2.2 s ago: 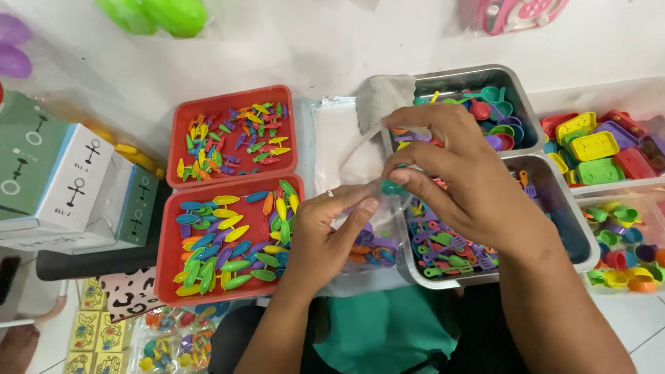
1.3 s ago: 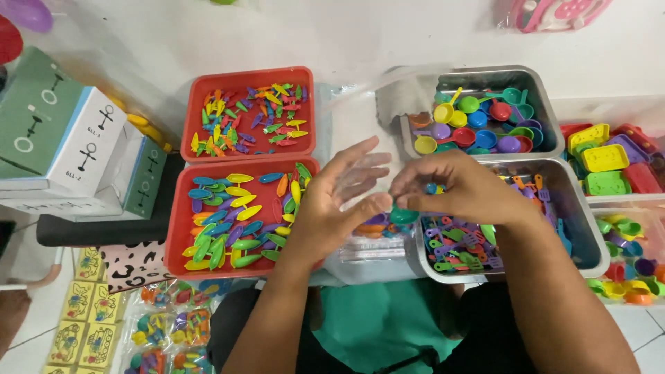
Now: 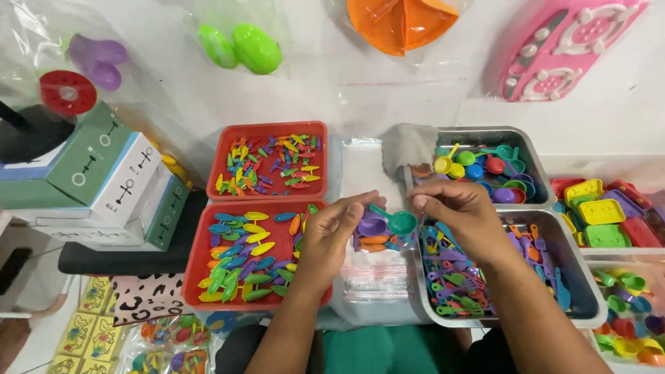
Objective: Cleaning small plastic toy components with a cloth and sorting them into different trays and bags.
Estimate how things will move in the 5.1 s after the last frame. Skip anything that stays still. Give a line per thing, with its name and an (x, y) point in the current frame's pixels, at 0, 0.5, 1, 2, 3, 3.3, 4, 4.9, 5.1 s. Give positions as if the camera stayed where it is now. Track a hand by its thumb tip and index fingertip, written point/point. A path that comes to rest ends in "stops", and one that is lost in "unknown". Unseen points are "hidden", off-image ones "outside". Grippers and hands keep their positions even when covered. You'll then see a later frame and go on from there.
clear plastic bag of colorful toy kitchenware: (384, 213) (380, 208) (381, 217) (414, 226) (376, 209) (377, 207) (369, 214) (385, 211) (380, 208)
left hand: (359, 205)/(378, 192) (356, 206)/(361, 190) (358, 207)/(332, 171) (412, 257)/(405, 230) (388, 232)/(372, 222) (390, 240)/(376, 214) (335, 204)/(393, 184) (390, 206)/(390, 202) (376, 206)/(378, 201)
right hand: (418, 200)/(410, 198) (417, 205)/(415, 193) (415, 207)/(429, 165) (445, 185)/(449, 174) (399, 225)/(392, 207) (405, 232)/(393, 199) (348, 257)/(364, 175) (413, 246)/(417, 149) (421, 194)/(415, 171)

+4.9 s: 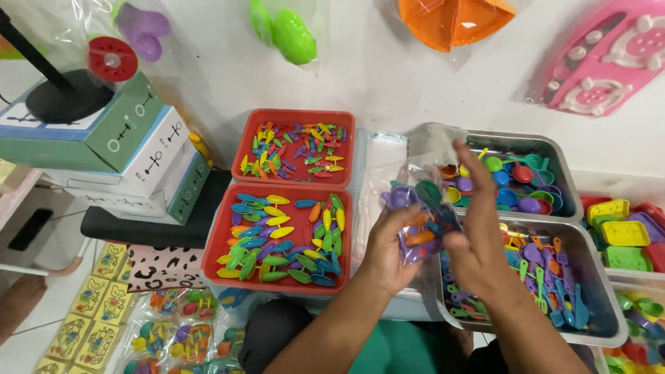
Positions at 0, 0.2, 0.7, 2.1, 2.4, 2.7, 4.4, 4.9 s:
clear plastic bag of colorful toy kitchenware: (412, 208) (407, 205) (442, 189) outside outside outside hidden hidden
left hand: (419, 204)/(418, 200) (403, 202)/(406, 198) (463, 229)/(445, 204) outside outside outside (300, 301)/(286, 287) (482, 221)/(486, 193)
right hand: (451, 247)/(460, 148) (452, 194)/(445, 171) (480, 204)/(471, 191) (328, 359)/(322, 343) (330, 354)/(321, 340) (327, 358)/(320, 344) unknown

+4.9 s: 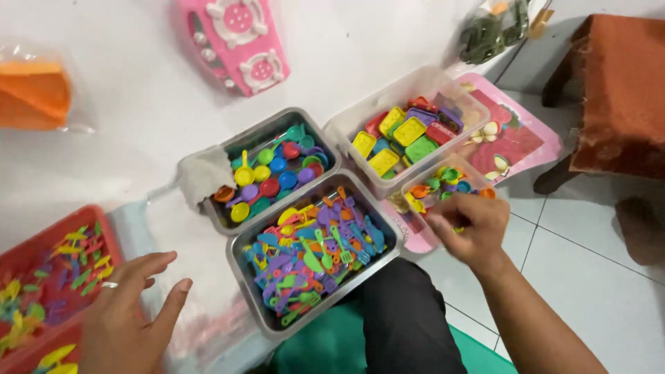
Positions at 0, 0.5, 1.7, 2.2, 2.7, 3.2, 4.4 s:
yellow toy stove with green burners: (409, 131) (401, 125) (67, 303) (54, 305) (98, 270) (118, 267) (149, 301)
grey and purple cleaning cloth: (205, 175) (205, 175) (198, 177) (190, 177) (178, 262) (187, 272) (181, 264)
left hand: (183, 291)/(169, 265) (223, 266)/(213, 239) (22, 307)/(55, 272) outside/(33, 261) (61, 292)/(96, 235) (70, 291)/(117, 233) (112, 285)/(163, 254)
right hand: (428, 213)/(436, 217) (397, 145)/(410, 113) (191, 227)/(164, 184) (149, 198)/(157, 196) (152, 314)/(106, 295) (161, 316)/(126, 300) (157, 305)/(121, 287)

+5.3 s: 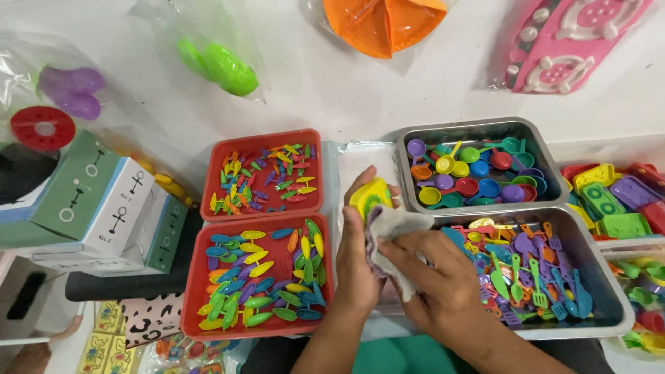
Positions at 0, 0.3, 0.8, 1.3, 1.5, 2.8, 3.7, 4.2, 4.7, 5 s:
yellow toy stove with green burners: (372, 206) (358, 206) (378, 221) (377, 218) (384, 222) (359, 205) (391, 229) (351, 202) (358, 204) (363, 205)
grey and purple cleaning cloth: (395, 241) (387, 244) (409, 230) (439, 218) (441, 202) (387, 220) (406, 201) (377, 232) (386, 219) (394, 224)
left hand: (343, 210)/(372, 172) (318, 210)/(345, 165) (345, 209)/(384, 173) (361, 206)/(382, 184) (371, 208)/(395, 194) (335, 200)/(363, 169) (404, 233)/(415, 212) (322, 192)/(353, 162) (355, 210)/(380, 174) (364, 207)/(401, 177)
right hand: (395, 278)/(380, 245) (391, 280)/(379, 249) (406, 253)/(401, 223) (452, 212)/(447, 195) (447, 207)/(441, 188) (412, 269)/(378, 231) (418, 233)/(401, 197) (392, 279)/(370, 245) (386, 269)/(374, 223) (385, 270)/(389, 214)

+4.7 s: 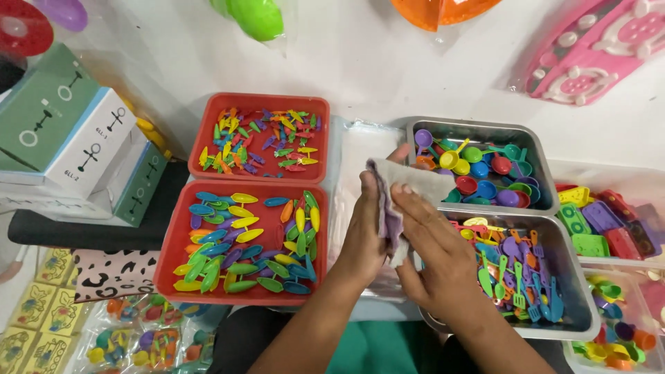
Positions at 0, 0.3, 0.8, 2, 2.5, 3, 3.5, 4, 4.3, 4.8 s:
yellow toy stove with green burners: (377, 182) (382, 184) (392, 188) (412, 239) (408, 242) (396, 215) (377, 201) (409, 193) (403, 203) (387, 211)
grey and purple cleaning cloth: (403, 203) (412, 209) (403, 227) (441, 202) (430, 218) (432, 209) (398, 223) (436, 231) (429, 249) (455, 211)
left hand: (373, 188)/(399, 155) (390, 185)/(425, 161) (366, 176)/(404, 148) (395, 199)/(419, 188) (402, 192)/(436, 179) (424, 212)/(430, 221) (350, 166)/(380, 155) (384, 184)/(384, 152) (395, 197)/(380, 137) (355, 167)/(404, 161)
right hand: (394, 255)/(391, 204) (394, 255)/(410, 197) (392, 256)/(395, 226) (430, 226)/(446, 195) (428, 236)/(425, 209) (432, 228)/(431, 201) (411, 256)/(394, 221) (437, 228)/(444, 207) (425, 223)/(427, 228) (450, 228)/(443, 204)

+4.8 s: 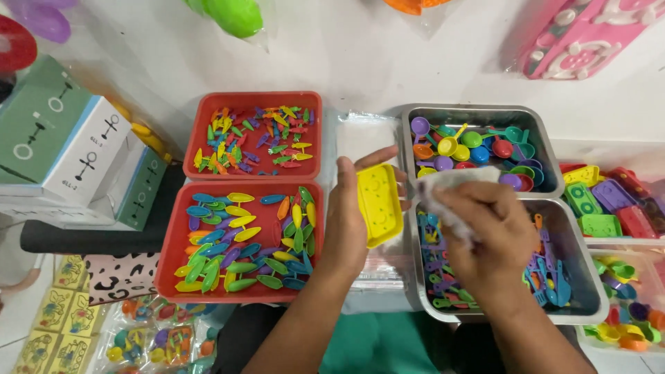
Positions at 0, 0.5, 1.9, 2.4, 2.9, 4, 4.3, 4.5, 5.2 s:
yellow toy stove with green burners: (379, 205) (384, 212) (392, 206) (395, 218) (403, 222) (401, 214) (404, 222) (396, 222) (392, 208)
grey and purple cleaning cloth: (449, 201) (403, 228) (395, 238) (424, 230) (420, 219) (429, 241) (431, 203) (423, 215) (403, 230)
left hand: (343, 163)/(395, 152) (359, 169)/(413, 169) (353, 168)/(418, 167) (368, 174)/(427, 170) (381, 183)/(428, 167) (385, 183)/(421, 164) (390, 178)/(426, 173) (386, 180)/(420, 174) (372, 175)/(412, 167)
right hand: (445, 218)/(436, 194) (412, 244)/(393, 217) (401, 260)/(383, 223) (417, 232)/(411, 199) (415, 222)/(403, 202) (429, 239)/(414, 210) (436, 235)/(417, 197) (429, 236)/(413, 200) (407, 253)/(394, 217)

